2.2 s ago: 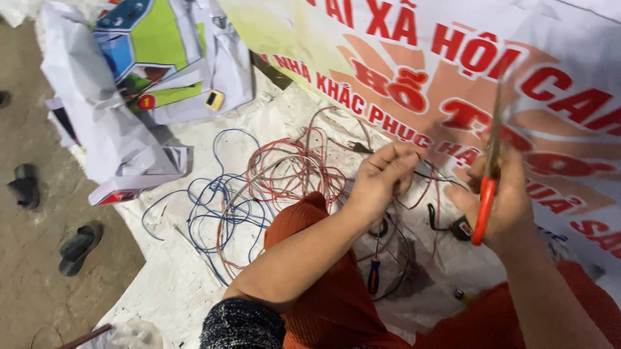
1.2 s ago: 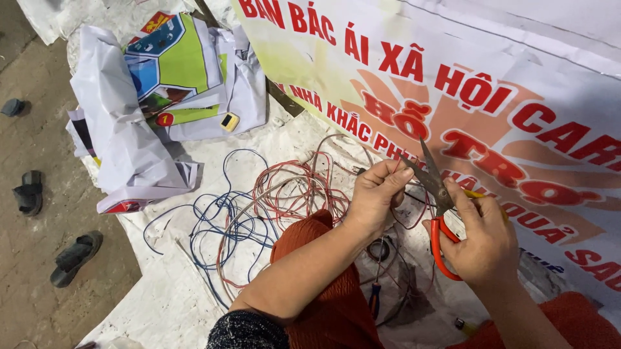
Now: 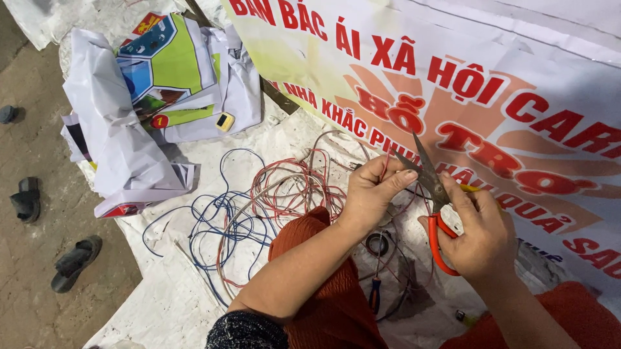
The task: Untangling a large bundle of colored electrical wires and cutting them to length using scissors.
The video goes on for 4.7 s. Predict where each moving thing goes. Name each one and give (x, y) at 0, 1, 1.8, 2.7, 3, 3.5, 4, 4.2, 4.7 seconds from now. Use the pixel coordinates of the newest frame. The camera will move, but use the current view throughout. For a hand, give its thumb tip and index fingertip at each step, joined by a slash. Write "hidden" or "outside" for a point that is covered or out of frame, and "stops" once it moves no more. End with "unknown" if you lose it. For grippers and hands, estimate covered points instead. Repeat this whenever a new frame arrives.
scissors with red and yellow handles: (438, 195) (452, 194) (439, 197) (438, 196) (441, 196) (441, 192) (430, 195) (433, 193) (437, 193)
left hand: (410, 178)/(403, 180) (420, 174)/(423, 166) (413, 174)/(407, 180) (413, 173)/(409, 159) (412, 173)/(407, 166) (394, 164)/(403, 157) (391, 165)/(402, 152) (394, 168)/(405, 156) (399, 167)/(403, 165)
right hand: (438, 217)/(449, 179) (441, 223)/(460, 181) (436, 221)/(449, 182) (431, 223)/(443, 177) (435, 222)/(446, 177) (442, 223)/(454, 178) (433, 230)/(435, 188) (434, 225)/(440, 186) (437, 222)/(443, 184)

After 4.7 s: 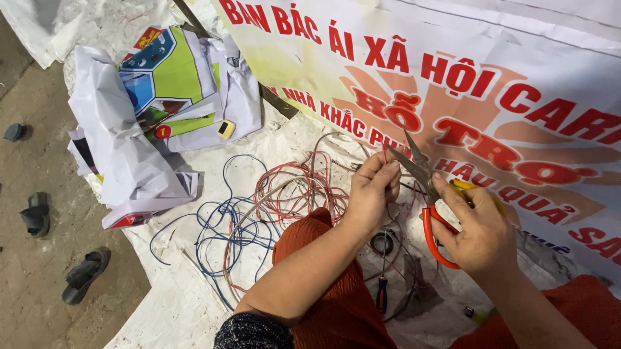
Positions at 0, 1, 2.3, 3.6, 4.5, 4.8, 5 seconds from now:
scissors with red and yellow handles: (432, 189) (432, 187) (449, 188) (441, 193) (442, 190) stops
thin red and white wire: (388, 167) (394, 170) (400, 170) (397, 170) (399, 175) stops
left hand: (394, 165)/(398, 163) (398, 174)/(407, 167) (400, 172)/(411, 165) (399, 169)/(407, 161) (406, 179)/(412, 170) stops
right hand: (434, 218)/(438, 180) (441, 216)/(438, 178) (431, 236)/(461, 173) (423, 233)/(452, 175) (445, 216)/(451, 175) (446, 216)/(452, 176) (450, 218)/(453, 178)

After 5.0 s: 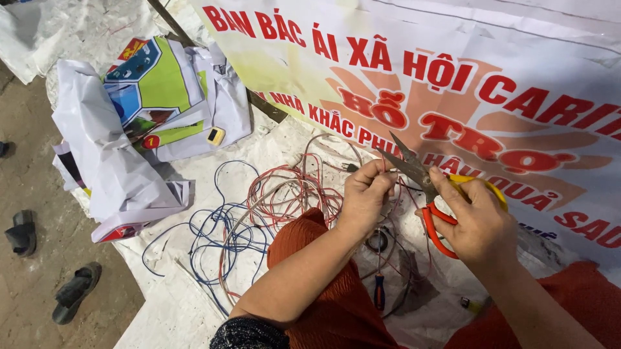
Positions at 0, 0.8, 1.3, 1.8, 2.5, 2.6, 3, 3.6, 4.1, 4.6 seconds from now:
scissors with red and yellow handles: (429, 184) (431, 190) (429, 189) (428, 189) (428, 187) (429, 188) (428, 188) (450, 187) (487, 174) (485, 172)
thin red and white wire: (388, 173) (382, 174) (386, 173) (385, 172) (384, 171) (385, 171) (385, 171) (393, 173) (434, 192) (441, 198)
left hand: (390, 177)/(398, 167) (385, 173)/(393, 162) (391, 177)/(399, 167) (388, 177)/(396, 166) (384, 174)/(394, 169) (387, 176)/(397, 171) (387, 175)/(396, 168) (393, 177)/(400, 166) (429, 196)/(436, 191) (439, 199)/(440, 199)
right hand: (437, 212)/(437, 173) (425, 219)/(439, 173) (439, 211)/(438, 175) (432, 212)/(437, 176) (417, 217)/(440, 171) (418, 216)/(443, 170) (417, 216)/(437, 173) (440, 215)/(447, 174) (459, 208)/(472, 158) (458, 201)/(473, 155)

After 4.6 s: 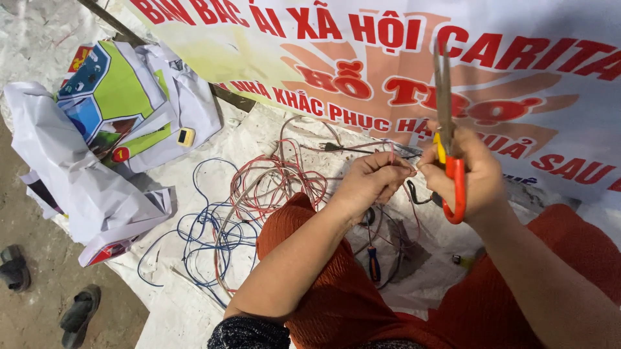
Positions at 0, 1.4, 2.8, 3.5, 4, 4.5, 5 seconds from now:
scissors with red and yellow handles: (447, 138) (457, 131) (425, 146) (413, 153) (416, 151) (408, 153) (407, 154)
thin red and white wire: (408, 171) (411, 166) (376, 141) (371, 145) (375, 147) (359, 148) (363, 149)
left hand: (406, 172)/(408, 172) (411, 173)/(414, 167) (377, 139)/(376, 130) (376, 145)/(377, 145) (378, 154)/(383, 146) (361, 142)/(366, 137) (367, 148)/(370, 145)
right hand: (426, 171)/(434, 121) (433, 168)/(441, 120) (408, 191)/(427, 122) (406, 180)/(422, 130) (422, 176)/(426, 128) (421, 183)/(411, 140) (424, 183)/(410, 139)

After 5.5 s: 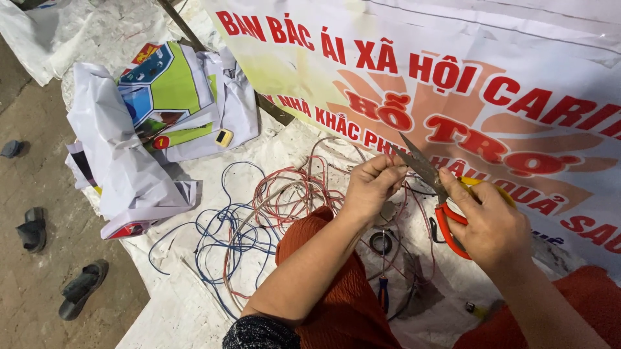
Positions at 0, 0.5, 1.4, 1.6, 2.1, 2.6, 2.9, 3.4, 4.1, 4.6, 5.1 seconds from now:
scissors with red and yellow handles: (441, 185) (459, 181) (441, 183) (442, 185) (457, 190) (441, 183) (440, 185) (453, 181) (434, 183) (434, 181) (457, 180)
left hand: (402, 171)/(404, 167) (401, 169)/(413, 158) (406, 173)/(411, 165) (405, 172)/(412, 164) (398, 176)/(409, 167) (398, 168)/(404, 165) (399, 172)/(405, 168) (401, 174)/(411, 158) (397, 165)/(403, 161) (400, 169)/(406, 166) (395, 164)/(403, 151)
right hand: (455, 211)/(446, 173) (448, 215)/(463, 166) (444, 210)/(448, 167) (446, 215)/(448, 168) (454, 218)/(458, 169) (452, 211)/(448, 172) (451, 213)/(445, 172) (446, 205)/(456, 165) (444, 215)/(436, 172) (444, 213)/(435, 170) (444, 213)/(463, 159)

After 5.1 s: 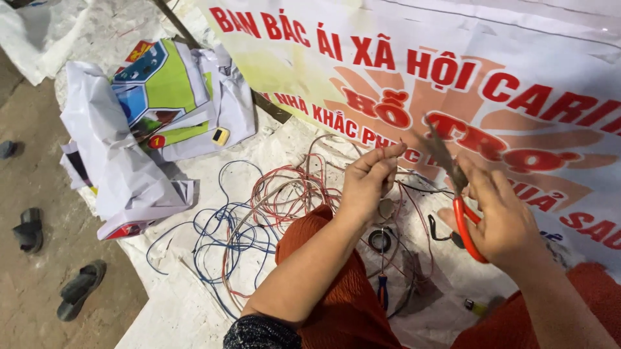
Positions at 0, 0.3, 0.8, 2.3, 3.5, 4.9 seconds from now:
scissors with red and yellow handles: (457, 177) (439, 182) (453, 171) (440, 181) (458, 196) (455, 195)
thin red and white wire: (394, 160) (392, 164) (420, 180) (401, 169) (403, 175) (399, 174)
left hand: (394, 162)/(402, 149) (392, 163)/(402, 148) (414, 193)/(432, 174) (405, 174)/(414, 168) (395, 177)/(413, 170) (397, 178)/(413, 164)
right hand: (445, 211)/(464, 156) (447, 211)/(448, 169) (455, 194)/(462, 156) (447, 212)/(448, 165) (473, 220)/(476, 231) (442, 229)/(463, 173)

